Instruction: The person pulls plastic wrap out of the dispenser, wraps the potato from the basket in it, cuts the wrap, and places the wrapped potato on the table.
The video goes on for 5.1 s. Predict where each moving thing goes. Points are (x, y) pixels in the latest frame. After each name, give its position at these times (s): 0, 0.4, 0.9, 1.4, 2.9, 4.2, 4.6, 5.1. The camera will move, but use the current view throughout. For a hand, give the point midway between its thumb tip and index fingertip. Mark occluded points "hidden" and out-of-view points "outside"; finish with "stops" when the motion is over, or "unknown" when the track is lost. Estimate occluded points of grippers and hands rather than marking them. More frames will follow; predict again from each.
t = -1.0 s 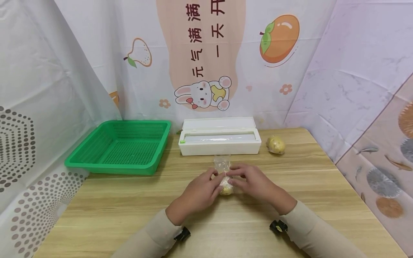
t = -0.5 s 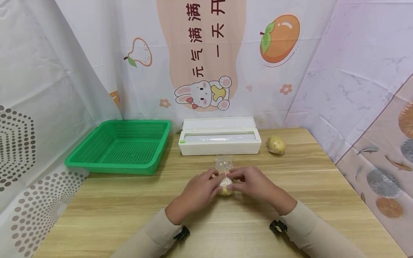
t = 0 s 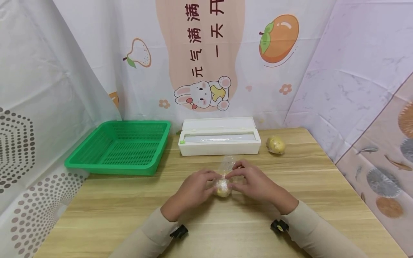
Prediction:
right hand: (226, 185) (232, 185) (230, 184) (230, 188) (227, 195) (226, 189) stops

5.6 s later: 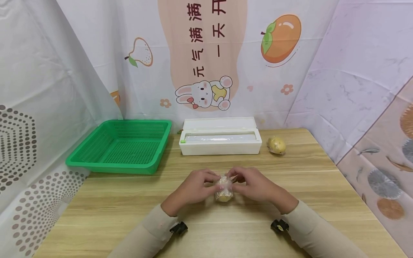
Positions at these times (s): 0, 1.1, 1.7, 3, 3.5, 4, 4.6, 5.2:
yellow potato in clear plastic wrap: (224, 192) (225, 196) (223, 195) (225, 181) (224, 180) (224, 183) (225, 184) (225, 187)
left hand: (222, 185) (220, 187) (220, 187) (222, 181) (219, 174) (218, 172) (219, 179) (219, 181)
right hand: (226, 185) (227, 184) (225, 191) (226, 179) (224, 174) (226, 173) (226, 176) (227, 179)

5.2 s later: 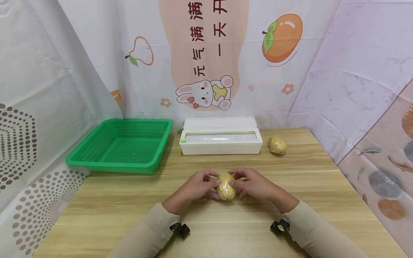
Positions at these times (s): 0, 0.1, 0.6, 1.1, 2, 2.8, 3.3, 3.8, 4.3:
yellow potato in clear plastic wrap: (226, 186) (226, 187) (239, 184) (259, 181) (290, 168) (301, 157) (297, 149) (295, 144) (295, 143)
left hand: (219, 181) (220, 181) (232, 179) (251, 176) (278, 165) (294, 156) (280, 148) (273, 143) (273, 143)
right hand: (227, 179) (227, 179) (242, 176) (262, 173) (294, 162) (307, 151) (304, 143) (301, 137) (302, 137)

